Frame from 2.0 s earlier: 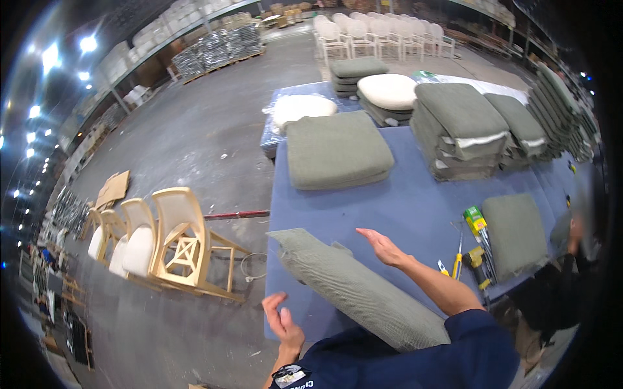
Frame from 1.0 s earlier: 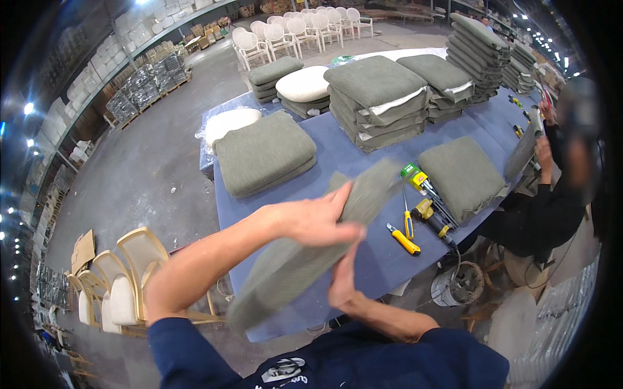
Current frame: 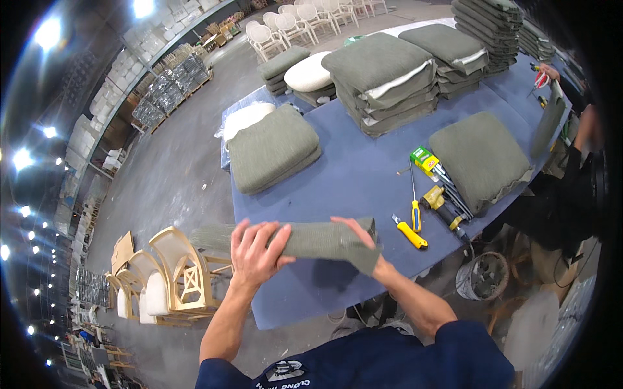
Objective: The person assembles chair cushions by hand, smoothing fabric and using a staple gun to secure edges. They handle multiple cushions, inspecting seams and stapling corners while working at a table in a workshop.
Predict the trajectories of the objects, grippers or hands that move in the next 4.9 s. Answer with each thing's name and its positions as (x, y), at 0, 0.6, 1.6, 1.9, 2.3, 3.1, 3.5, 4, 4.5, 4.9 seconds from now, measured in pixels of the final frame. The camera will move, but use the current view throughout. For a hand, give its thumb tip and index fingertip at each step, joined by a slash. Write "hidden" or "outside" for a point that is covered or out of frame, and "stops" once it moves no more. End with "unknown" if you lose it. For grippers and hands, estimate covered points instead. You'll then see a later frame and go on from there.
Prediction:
gray-green fabric chair cushion: (297, 241) (303, 236) (279, 225) (291, 226) (297, 219) (299, 191) (276, 158) (276, 146) (281, 142) (286, 145)
left hand: (296, 256)/(284, 227) (269, 195)/(291, 173) (245, 203)/(254, 196) (266, 196)/(265, 182) (275, 197)/(269, 193) (274, 153)/(274, 150) (262, 160)/(257, 156) (268, 154)/(260, 154) (278, 156)/(265, 160) (273, 169)/(279, 170)
right hand: (338, 249)/(334, 222) (303, 260)/(323, 215) (275, 219)/(272, 188) (300, 192)/(286, 175) (300, 198)/(295, 174) (297, 141)/(287, 135) (271, 153)/(266, 151) (267, 146)/(266, 156) (266, 135)/(276, 154) (283, 139)/(292, 160)

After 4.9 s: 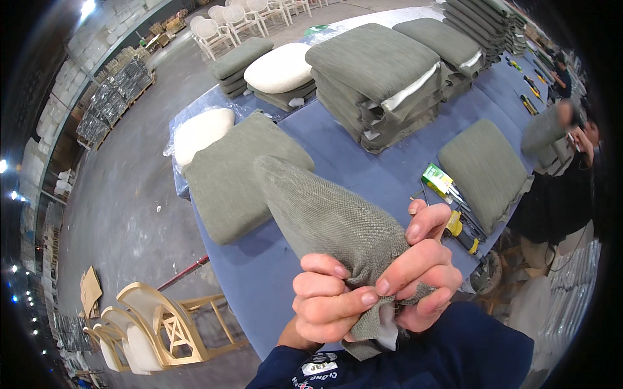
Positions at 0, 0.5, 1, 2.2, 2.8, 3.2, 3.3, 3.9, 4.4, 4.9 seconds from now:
gray-green fabric chair cushion: (336, 233) (357, 289) (355, 308) (328, 326) (334, 342) (372, 333) (365, 321) (345, 335) (332, 356) (313, 331)
yellow and black staple gun: (461, 231) (461, 231) (461, 231) (461, 231) (461, 231) (461, 231) (461, 231) (455, 228) (484, 224) outside
left hand: (375, 330)/(364, 310) (368, 259)/(364, 202) (373, 298)/(374, 266) (315, 319)/(303, 273) (344, 325)/(329, 282) (373, 311)/(365, 264) (354, 335)/(336, 283) (322, 364)/(299, 309) (345, 336)/(333, 303) (354, 318)/(351, 294)
right hand: (440, 316)/(395, 298) (422, 325)/(391, 310) (405, 346)/(378, 334) (432, 256)/(423, 243) (445, 203)/(448, 180) (452, 198)/(455, 183) (449, 196)/(452, 185) (452, 237)/(463, 211) (471, 226)/(469, 208) outside/(414, 366)

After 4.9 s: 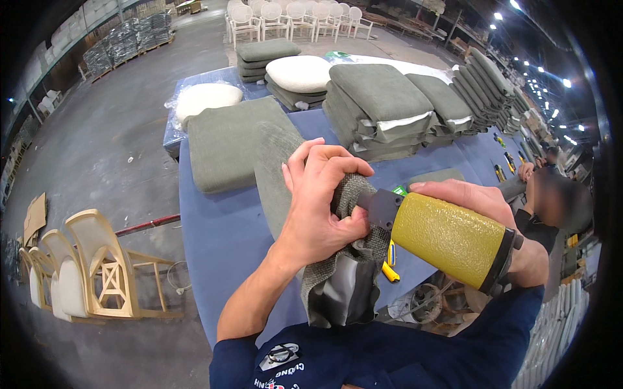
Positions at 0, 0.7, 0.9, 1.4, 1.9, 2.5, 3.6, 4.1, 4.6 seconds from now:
gray-green fabric chair cushion: (321, 219) (312, 216) (314, 217) (317, 218) (323, 217) (319, 216) (334, 239) (346, 259) (306, 270)
yellow and black staple gun: (443, 236) (436, 239) (437, 239) (430, 232) (424, 208) (392, 188) (480, 274) (470, 245) (421, 251)
left hand: (354, 213)/(365, 175) (355, 217)/(364, 174) (356, 219)/(366, 177) (357, 220)/(367, 177) (363, 218)/(374, 176) (361, 221)/(372, 177) (367, 229)/(385, 187) (365, 248)/(373, 206) (258, 278)/(265, 236)
right hand: (436, 281)/(419, 187) (429, 292)/(417, 193) (425, 276)/(415, 194) (424, 262)/(414, 197) (431, 257)/(421, 200) (430, 255)/(419, 196) (443, 282)/(434, 211) (456, 255)/(463, 225) (417, 259)/(427, 239)

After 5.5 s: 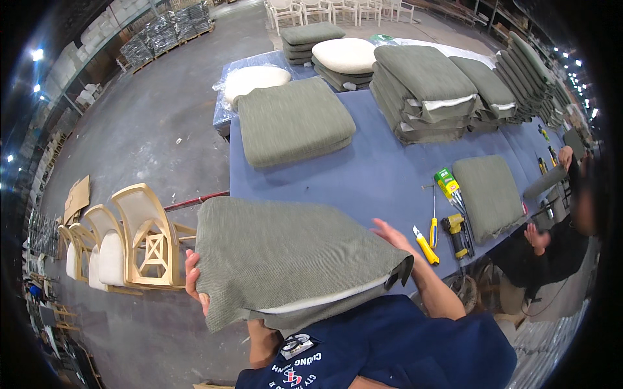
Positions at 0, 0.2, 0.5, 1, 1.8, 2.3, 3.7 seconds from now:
gray-green fabric chair cushion: (292, 261) (294, 263) (303, 258) (323, 251) (277, 254) (278, 274) (292, 265)
left hand: (200, 298)/(192, 270) (199, 287)/(194, 257) (228, 284)/(228, 248) (327, 306)/(317, 228) (204, 290)/(199, 242) (200, 303)/(208, 288) (269, 232)/(264, 218)
right hand: (385, 225)/(378, 221) (370, 228)/(356, 231) (360, 241)/(355, 242) (354, 263)/(340, 268) (363, 248)/(350, 254) (348, 241)/(349, 239) (351, 249)/(356, 244)

